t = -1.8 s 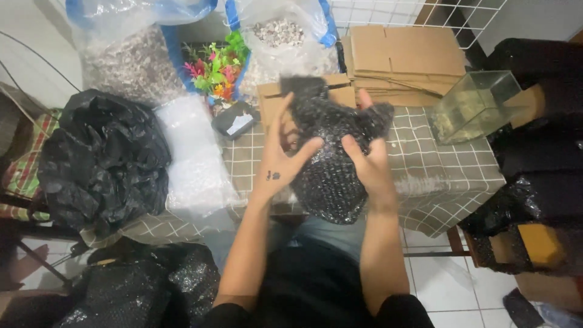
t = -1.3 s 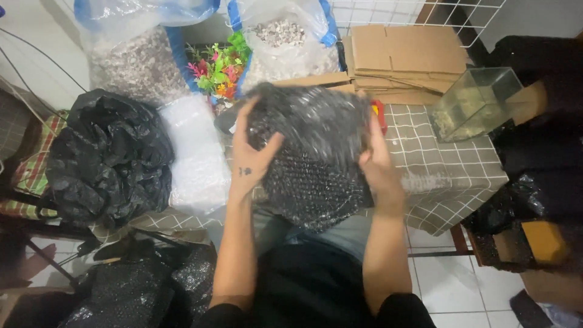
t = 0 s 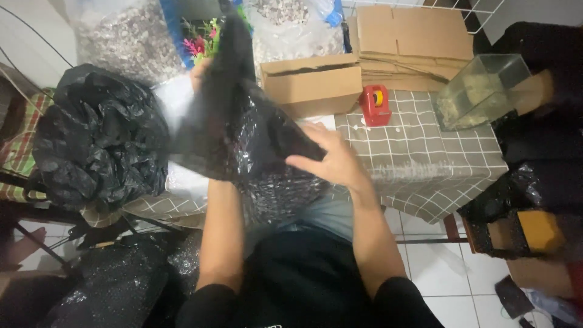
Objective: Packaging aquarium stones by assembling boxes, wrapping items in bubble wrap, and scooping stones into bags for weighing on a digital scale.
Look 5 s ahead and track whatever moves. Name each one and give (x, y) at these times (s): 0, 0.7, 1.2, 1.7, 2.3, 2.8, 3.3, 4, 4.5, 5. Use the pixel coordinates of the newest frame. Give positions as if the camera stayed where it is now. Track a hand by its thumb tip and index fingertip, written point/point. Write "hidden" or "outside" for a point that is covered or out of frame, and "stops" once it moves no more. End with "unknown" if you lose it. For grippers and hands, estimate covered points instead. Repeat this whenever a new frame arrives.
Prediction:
black bubble wrap sheet: (251, 137) (274, 118) (269, 111) (250, 130) (256, 123) (254, 120) (254, 122) (256, 116) (257, 109) (319, 87)
small assembled cardboard box: (312, 87) (312, 87) (318, 83) (311, 82) (318, 87) (317, 88) (316, 89) (318, 90) (333, 94) (406, 94)
left hand: (243, 78)/(208, 57) (316, 117)/(280, 81) (277, 113)/(277, 89) (235, 98)/(196, 66) (288, 74)/(262, 51) (296, 86)/(271, 79) (296, 83)/(269, 84) (300, 85)/(272, 82) (291, 90)/(280, 90) (325, 22)/outside
right hand: (287, 164)/(285, 130) (319, 120)/(310, 105) (370, 64)/(378, 56) (353, 58)/(363, 59) (363, 79)/(366, 62) (355, 79)/(365, 64) (347, 81)/(382, 59) (336, 105)/(340, 107) (365, 84)/(390, 66) (432, 114)/(456, 98)

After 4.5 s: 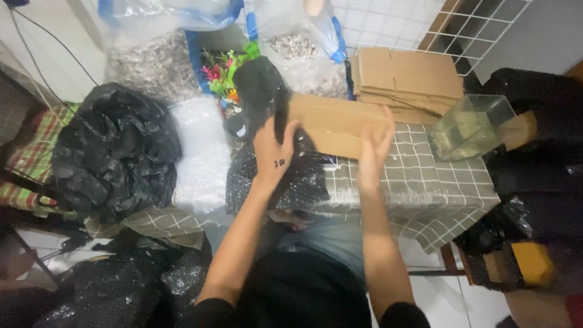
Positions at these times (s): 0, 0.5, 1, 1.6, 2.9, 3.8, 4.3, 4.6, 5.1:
black bubble wrap sheet: (264, 137) (320, 120) (301, 119) (315, 105) (316, 97) (314, 99) (308, 91) (317, 92) (312, 86)
small assembled cardboard box: (335, 126) (398, 129) (399, 132) (412, 133) (318, 129) (315, 131) (314, 132) (320, 129) (324, 108)
left hand: (296, 121)/(285, 121) (328, 65)/(288, 22) (278, 70)/(281, 67) (324, 85)/(332, 64) (283, 108)/(294, 89) (298, 88)/(306, 71) (251, 14)/(248, 8) (270, 109)/(267, 115) (330, 179)/(331, 163)
right hand: (363, 118)/(385, 104) (424, 147)/(445, 134) (434, 157)/(450, 151) (457, 156)/(464, 155) (351, 116)/(355, 104) (341, 118)/(348, 104) (342, 117)/(345, 104) (343, 105)/(355, 106) (355, 93)/(369, 92)

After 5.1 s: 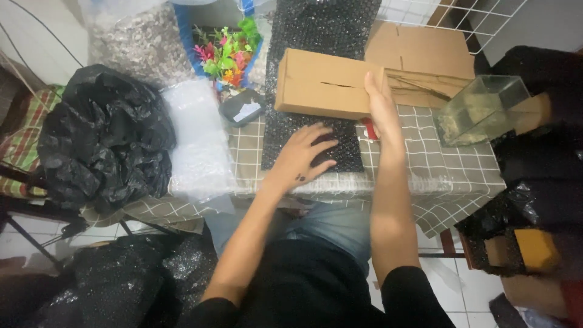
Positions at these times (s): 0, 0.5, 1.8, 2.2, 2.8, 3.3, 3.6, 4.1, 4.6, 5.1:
black bubble wrap sheet: (317, 59) (324, 61) (324, 61) (325, 62) (320, 54) (322, 54) (320, 55) (321, 57) (334, 63) (337, 87)
small assembled cardboard box: (330, 85) (321, 98) (325, 97) (328, 100) (319, 86) (321, 85) (327, 86) (330, 86) (332, 85) (319, 90)
left hand: (335, 162)/(336, 145) (334, 164)/(334, 156) (309, 107)/(297, 89) (310, 109)/(305, 90) (311, 106)/(302, 92) (298, 95)/(294, 96) (318, 83)/(320, 75) (316, 94)/(314, 78) (315, 92)/(313, 78) (318, 96)/(301, 42)
right hand: (365, 67)/(379, 67) (353, 78)/(363, 78) (317, 170)/(317, 173) (326, 174)/(324, 173) (333, 88)/(338, 89) (331, 93)/(339, 75) (333, 94)/(338, 74) (358, 57)/(378, 35) (361, 66)/(361, 60) (358, 113)/(364, 90)

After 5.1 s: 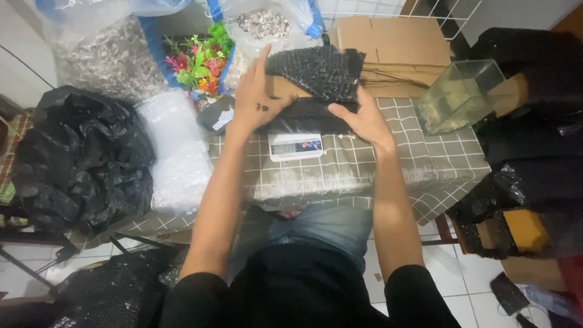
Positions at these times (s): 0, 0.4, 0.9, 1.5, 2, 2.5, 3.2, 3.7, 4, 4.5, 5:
black bubble wrap sheet: (312, 87) (314, 82) (316, 84) (308, 87) (313, 83) (302, 92) (299, 114) (297, 115) (299, 112) (295, 111) (295, 107)
left hand: (292, 98)/(268, 46) (294, 95)/(266, 51) (277, 100)/(288, 63) (271, 109)/(267, 55) (273, 103)/(275, 80) (258, 106)/(256, 97) (245, 115)/(246, 120) (235, 120)/(250, 119) (272, 121)/(249, 118) (268, 120)/(258, 105) (251, 95)/(241, 70)
right hand: (333, 110)/(336, 87) (336, 110)/(345, 77) (337, 112)/(341, 108) (335, 110)/(345, 111) (349, 104)/(365, 105) (330, 120)/(336, 108) (335, 119)/(337, 117) (346, 168)/(332, 114) (378, 128)/(334, 114) (325, 123)/(337, 114) (332, 111)/(342, 89)

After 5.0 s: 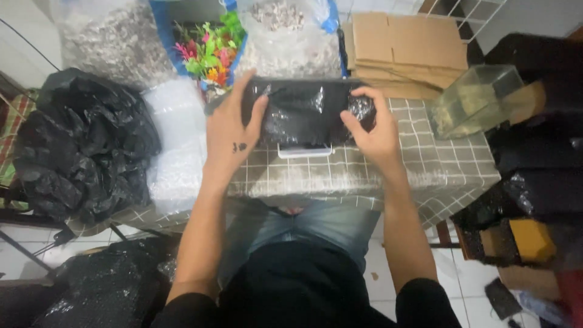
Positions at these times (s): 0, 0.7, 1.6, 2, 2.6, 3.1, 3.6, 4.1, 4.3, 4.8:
black bubble wrap sheet: (308, 111) (306, 97) (303, 103) (304, 106) (305, 96) (303, 92) (310, 92) stops
left hand: (264, 97)/(255, 71) (276, 108)/(278, 82) (283, 115)/(275, 93) (280, 107)/(261, 74) (305, 92)/(312, 69) (309, 82)/(299, 78) (381, 124)/(382, 95) (377, 136)/(402, 99) (379, 132)/(400, 96) (379, 133)/(398, 90)
right hand: (344, 116)/(355, 95) (328, 101)/(343, 76) (329, 108)/(352, 82) (335, 103)/(355, 82) (325, 76)/(346, 81) (404, 80)/(401, 81) (386, 99)/(386, 109) (382, 112)/(383, 114) stops

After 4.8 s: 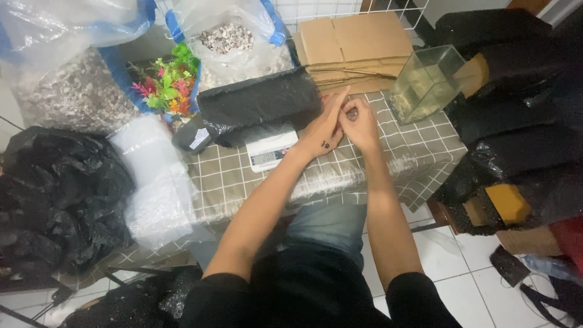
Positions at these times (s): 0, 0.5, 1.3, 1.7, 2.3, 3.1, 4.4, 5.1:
piece of clear tape: hidden hidden hidden hidden hidden (351, 121) (276, 143) hidden
left hand: (340, 129)/(347, 85) (340, 130)/(341, 86) (337, 130)/(339, 87) (338, 129)/(340, 87) (337, 130)/(342, 88) (341, 130)/(355, 96) (276, 151)/(253, 127) (253, 84)/(250, 85)
right hand: (340, 111)/(345, 114) (339, 111)/(342, 116) (339, 118)/(343, 123) (339, 119)/(342, 124) (339, 123)/(341, 126) (353, 119)/(354, 125) (276, 139)/(277, 134) (263, 135)/(260, 95)

